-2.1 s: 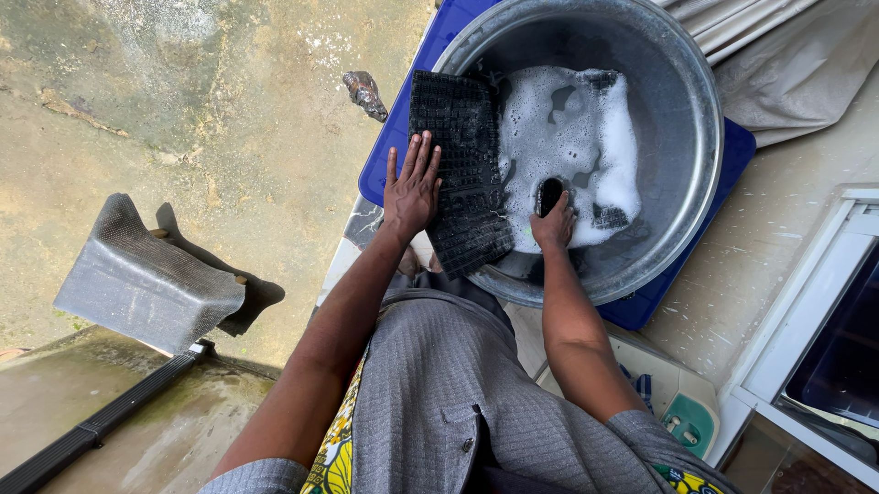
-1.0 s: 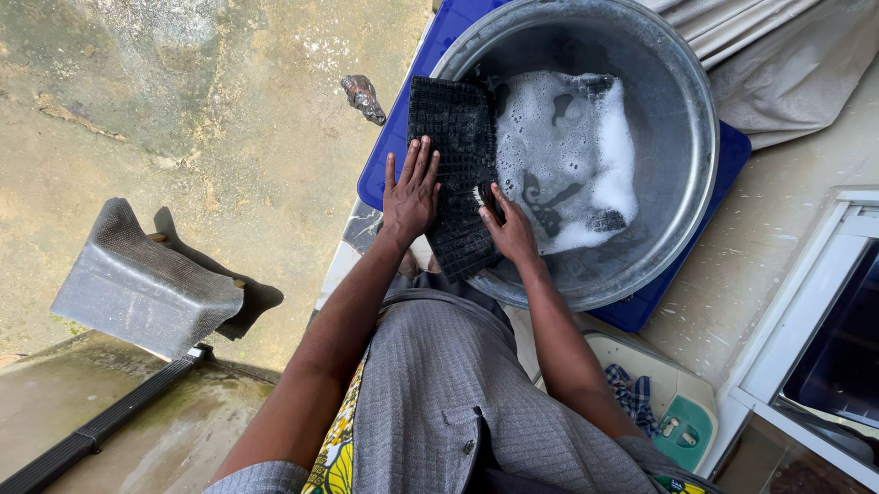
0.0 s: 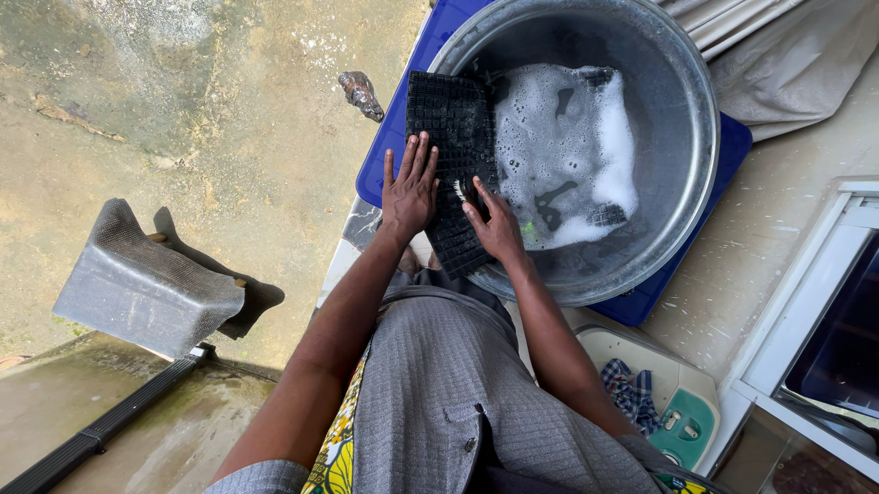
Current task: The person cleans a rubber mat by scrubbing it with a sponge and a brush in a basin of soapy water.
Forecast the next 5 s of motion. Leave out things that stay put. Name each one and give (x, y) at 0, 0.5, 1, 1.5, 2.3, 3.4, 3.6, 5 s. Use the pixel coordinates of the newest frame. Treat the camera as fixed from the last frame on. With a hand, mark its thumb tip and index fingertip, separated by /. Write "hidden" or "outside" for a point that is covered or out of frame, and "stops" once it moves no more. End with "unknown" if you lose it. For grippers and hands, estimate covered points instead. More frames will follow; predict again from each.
black scrubbing brush: (471, 199) (482, 198) (557, 179) (556, 187) stops
green net sponge: (529, 229) (529, 229) (529, 229) (531, 234) (534, 242) (530, 155) (525, 154) (471, 190)
right hand: (466, 205)/(477, 176) (476, 204)/(486, 177) (549, 198)/(568, 171) (520, 235)/(530, 215) (541, 238)/(540, 233) (553, 152)/(555, 147) (531, 174)/(536, 166) (466, 185)/(464, 183)

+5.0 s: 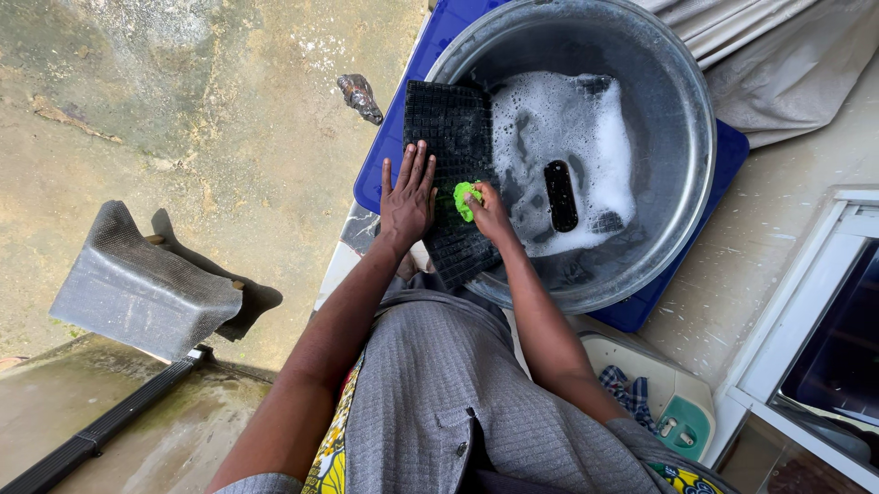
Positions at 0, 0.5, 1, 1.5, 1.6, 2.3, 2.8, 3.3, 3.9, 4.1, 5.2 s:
green net sponge: (467, 199) (453, 195) (462, 195) (451, 195) (457, 195) (455, 200) (456, 199) (462, 195) (447, 195) (445, 197) (445, 208)
black rubber mat: (453, 176) (449, 176) (446, 176) (443, 175) stops
right hand: (462, 193)/(461, 191) (452, 199)/(454, 191) (468, 200)/(471, 190) (453, 203)/(455, 194) (462, 198)/(467, 189) (453, 204)/(447, 186) (456, 204)/(444, 192) (460, 185)/(472, 181) (441, 200)/(443, 198) (442, 208)/(438, 201) (440, 206)/(445, 200)

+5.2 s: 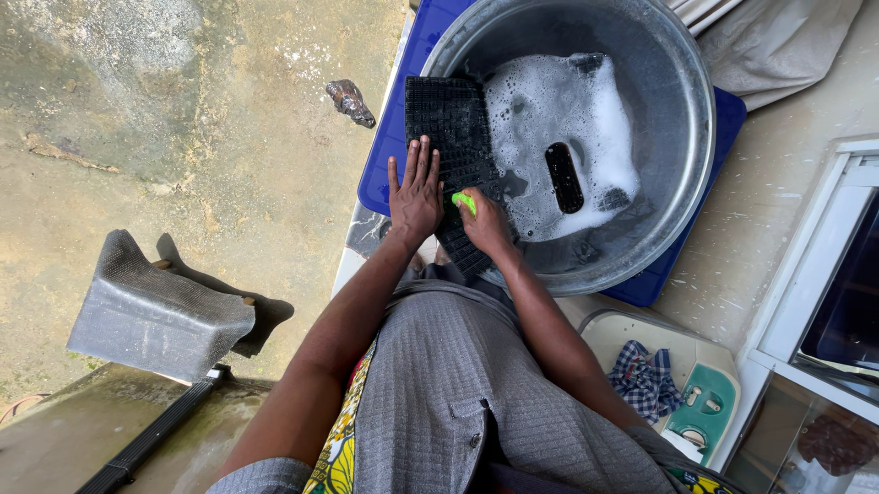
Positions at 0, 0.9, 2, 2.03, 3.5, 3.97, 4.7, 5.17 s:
green net sponge: (464, 202) (471, 203) (465, 205) (464, 204) (452, 199) (455, 190) (449, 192) (429, 189)
black rubber mat: (455, 169) (454, 169) (454, 168) (454, 167) (450, 155) (444, 150) (424, 140) (423, 138)
left hand: (440, 181)/(435, 148) (438, 182)/(433, 148) (439, 183)/(434, 150) (439, 183)/(434, 149) (451, 194)/(452, 156) (439, 199)/(449, 163) (429, 207)/(436, 164) (424, 205)/(429, 177)
right hand: (459, 201)/(464, 194) (475, 206)/(474, 198) (466, 208)/(466, 201) (466, 208)/(465, 202) (456, 186)/(453, 186) (450, 183)/(454, 181) (456, 184)/(453, 176) (416, 181)/(423, 182)

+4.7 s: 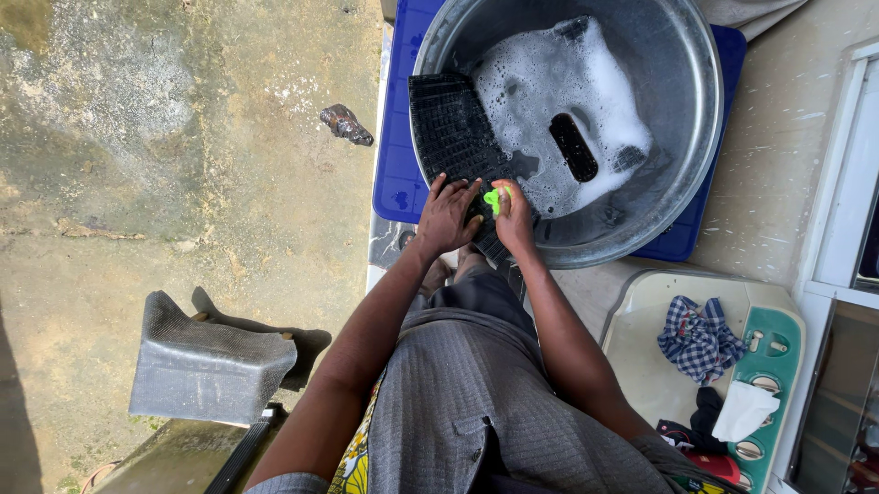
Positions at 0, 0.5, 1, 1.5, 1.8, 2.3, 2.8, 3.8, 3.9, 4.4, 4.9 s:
green net sponge: (494, 200) (477, 204) (477, 212) (490, 186) (504, 187) (518, 199) (534, 206) (544, 218) (546, 217) (552, 218) (544, 215)
black rubber mat: (461, 156) (459, 154) (457, 146) (460, 144) (468, 142) (488, 151) (503, 156) (516, 159) stops
left hand: (479, 220)/(477, 177) (473, 219)/(472, 191) (472, 219)/(472, 195) (478, 218)/(476, 191) (488, 215)/(484, 193) (505, 218)/(494, 185) (520, 215)/(503, 181) (523, 216)/(513, 185) stops
right hand: (501, 192)/(495, 183) (463, 199)/(469, 198) (463, 210)/(472, 201) (490, 195)/(495, 173) (505, 176)/(515, 164) (509, 190)/(523, 184) (540, 198)/(536, 189) (552, 210)/(539, 207) (553, 207)/(540, 206) (545, 227)/(545, 211) (546, 210)/(541, 205)

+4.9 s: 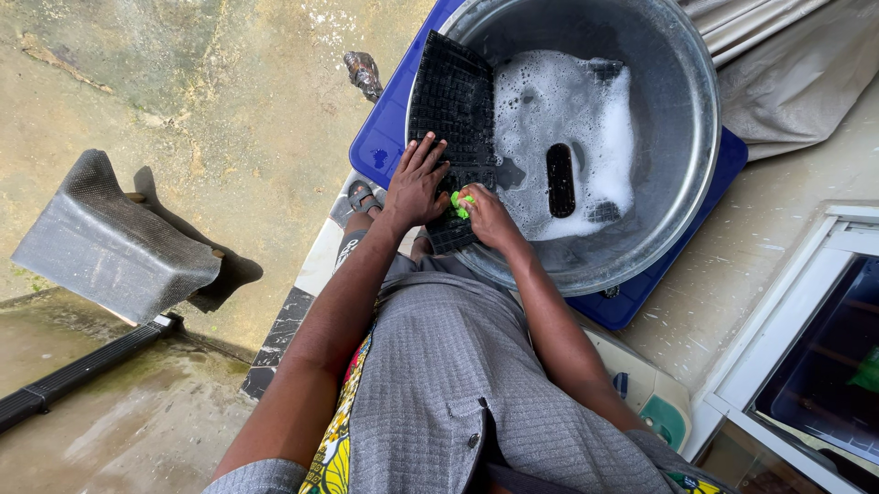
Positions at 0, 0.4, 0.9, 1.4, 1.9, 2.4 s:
green net sponge: (461, 204) (463, 207) (487, 207) (473, 203) (465, 200) (530, 193)
right hand: (465, 200)/(463, 195) (467, 204)/(460, 196) (496, 202)/(486, 197) (481, 204)/(479, 202) (460, 203)/(463, 199) (528, 190)/(542, 180)

